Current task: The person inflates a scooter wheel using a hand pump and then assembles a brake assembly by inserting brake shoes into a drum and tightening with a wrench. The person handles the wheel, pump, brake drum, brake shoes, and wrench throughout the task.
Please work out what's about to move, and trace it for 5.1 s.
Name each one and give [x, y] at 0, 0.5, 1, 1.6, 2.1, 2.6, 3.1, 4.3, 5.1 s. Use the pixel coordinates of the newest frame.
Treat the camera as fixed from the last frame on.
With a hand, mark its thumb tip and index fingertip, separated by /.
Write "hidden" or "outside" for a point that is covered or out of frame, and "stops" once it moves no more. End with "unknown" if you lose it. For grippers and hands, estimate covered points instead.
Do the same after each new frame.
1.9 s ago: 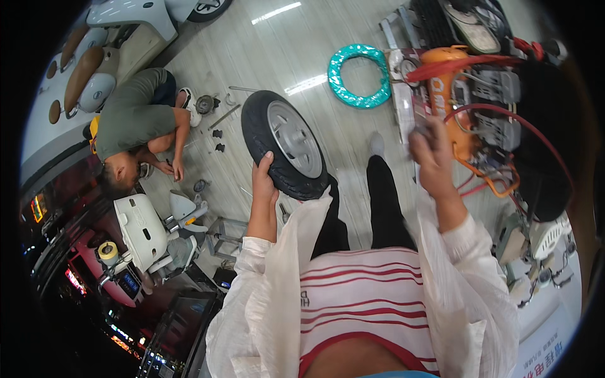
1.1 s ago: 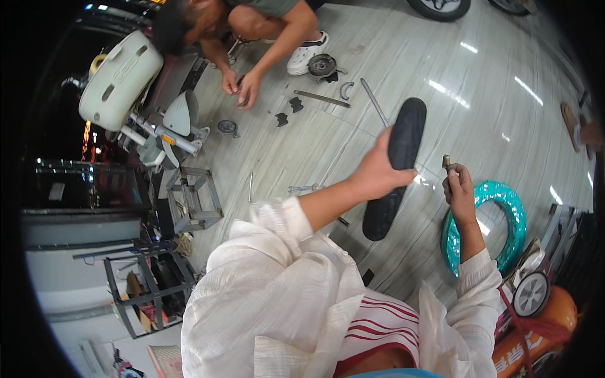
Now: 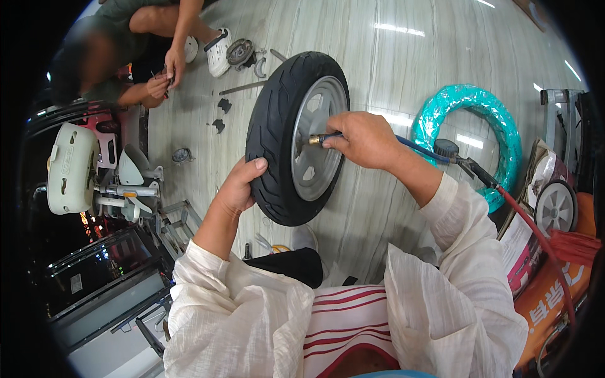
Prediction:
scooter wheel with black tire and silver rim: [299, 138] [308, 143] [300, 140] [306, 141] [298, 138] [290, 130] [278, 146] [291, 159] [296, 155]
tire inflator with gauge and blue hose: [449, 155] [448, 156] [453, 159] [449, 160] [448, 154] [433, 166] [374, 166] [426, 189] [413, 200]
left hand: [262, 159]/[278, 149] [275, 175]/[289, 152] [252, 154]/[276, 147] [266, 150]/[292, 139] [246, 140]/[276, 127] [227, 119]/[245, 113] [223, 155]/[234, 149] [243, 131]/[251, 116] [238, 211]/[221, 157]
right hand: [328, 142]/[338, 136] [332, 156]/[347, 152] [315, 155]/[324, 150] [462, 179]/[476, 170] [465, 176]/[475, 168] [457, 189]/[466, 173] [402, 195]/[413, 172] [447, 206]/[457, 186] [373, 31]/[372, 73]

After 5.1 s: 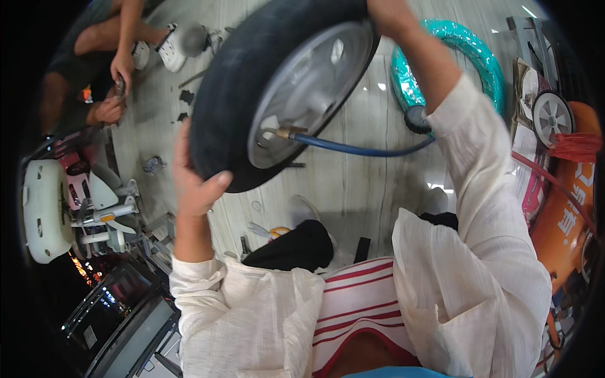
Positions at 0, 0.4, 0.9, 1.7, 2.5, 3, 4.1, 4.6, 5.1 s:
scooter wheel with black tire and silver rim: [284, 90] [291, 93] [249, 88] [284, 65] [322, 64] [308, 67] [301, 67] stops
tire inflator with gauge and blue hose: [423, 126] [409, 154] [407, 115] [423, 143] [439, 143] [417, 142] stops
left hand: [224, 172]/[192, 117] [264, 118]/[230, 90] [187, 179]/[154, 153] [220, 145]/[206, 115] [293, 72]/[260, 26] [244, 46]/[249, 56] [247, 30]/[253, 50] [248, 42]/[230, 38] [269, 52]/[231, 32]
right hand: outside/[350, 5] [225, 81]/[252, 52] outside [335, 27]/outside [342, 41]/outside [438, 154]/[458, 130] [431, 165]/[443, 152] stops

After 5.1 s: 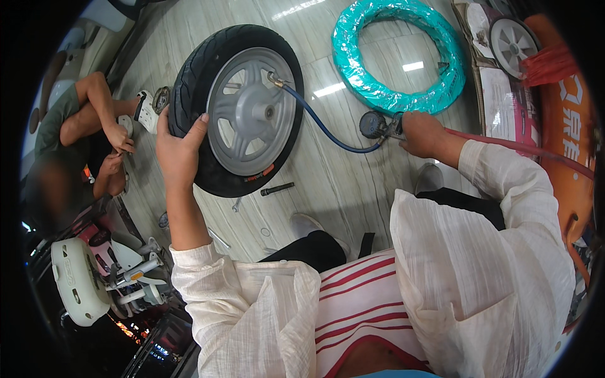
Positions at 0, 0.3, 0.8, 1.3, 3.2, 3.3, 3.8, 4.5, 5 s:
scooter wheel with black tire and silver rim: [236, 111] [237, 110] [236, 110] [229, 111] [227, 118] stops
left hand: [205, 114]/[175, 106] [203, 114]/[171, 107] [203, 113]/[174, 105] [209, 111]/[177, 101] [216, 111]/[183, 102] stops

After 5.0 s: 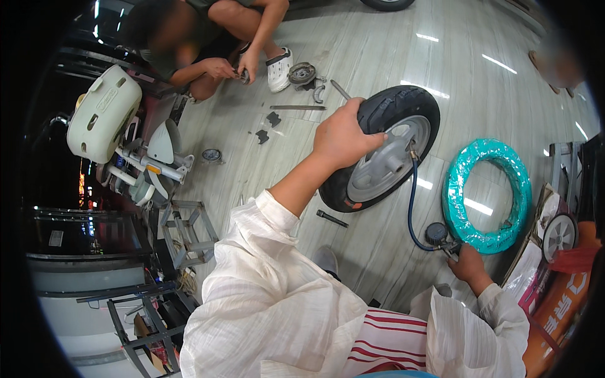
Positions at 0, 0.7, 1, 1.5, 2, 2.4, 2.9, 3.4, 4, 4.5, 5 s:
left hand: [383, 138]/[359, 103] [390, 148]/[370, 114] [390, 146]/[372, 114] [388, 146]/[368, 116] [387, 144]/[368, 116] [386, 144]/[367, 115] [386, 144]/[367, 117] [387, 142]/[366, 114] stops

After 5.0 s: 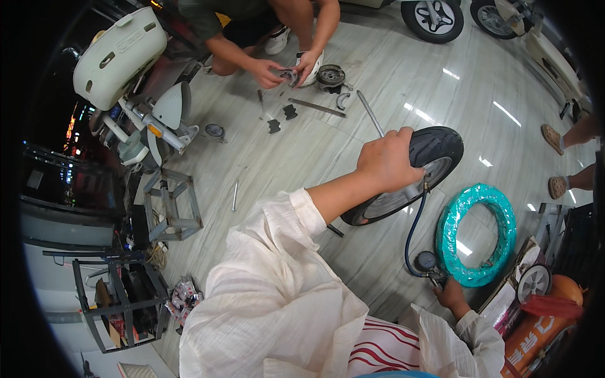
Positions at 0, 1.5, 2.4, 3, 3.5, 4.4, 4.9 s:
scooter wheel with black tire and silver rim: [404, 176] [403, 176] [410, 176] [410, 176] [415, 190] [412, 193] [399, 180]
tire inflator with gauge and blue hose: [428, 266] [430, 267] [424, 268] [424, 268] [450, 269] [433, 271] [427, 273]
left hand: [419, 173]/[406, 137] [420, 172]/[407, 139] [413, 164]/[396, 126] [405, 161]/[391, 125] [387, 194]/[395, 148] [388, 192]/[382, 154] [396, 186]/[386, 152]
right hand: [434, 290]/[445, 282] [434, 290]/[446, 286] [430, 292]/[439, 291] [429, 291]/[437, 292] [435, 208]/[460, 158] [441, 268]/[455, 269] [430, 297]/[440, 288]

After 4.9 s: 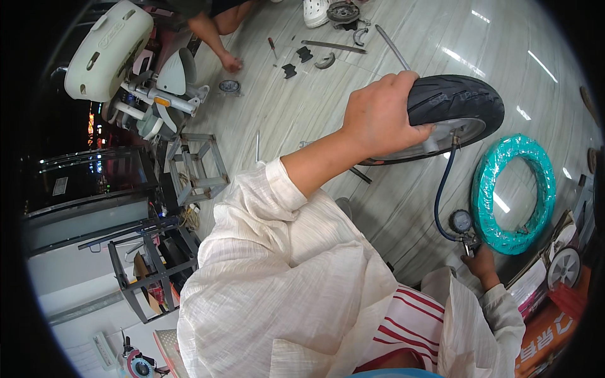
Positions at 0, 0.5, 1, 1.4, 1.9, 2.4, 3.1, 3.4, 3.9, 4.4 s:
scooter wheel with black tire and silver rim: [430, 118] [436, 113] [437, 116] [436, 115] [425, 120] [428, 122] [430, 126] [435, 129] stops
curved metal brake shoe: [326, 62] [326, 62] [326, 62] [326, 62] [326, 62] [333, 59] [386, 50] stops
curved metal brake shoe: [357, 37] [357, 37] [357, 37] [357, 37] [357, 37] [357, 37] [357, 37] [358, 41] [374, 43] [373, 40]
left hand: [427, 127]/[412, 83] [430, 116]/[412, 74] [428, 119]/[409, 72] [429, 118]/[409, 72] [431, 135]/[426, 83] [329, 74]/[329, 63] [372, 56]/[361, 44] [352, 31]/[331, 32] [363, 46]/[360, 45] [370, 45]/[367, 43]
right hand: [463, 257]/[475, 249] [466, 258]/[476, 255] [462, 260]/[471, 253] [465, 258]/[475, 255] [473, 240]/[491, 223] [451, 141]/[462, 135] [476, 133]/[479, 145] [480, 140]/[482, 153] [485, 145]/[484, 158] [483, 145]/[484, 160]

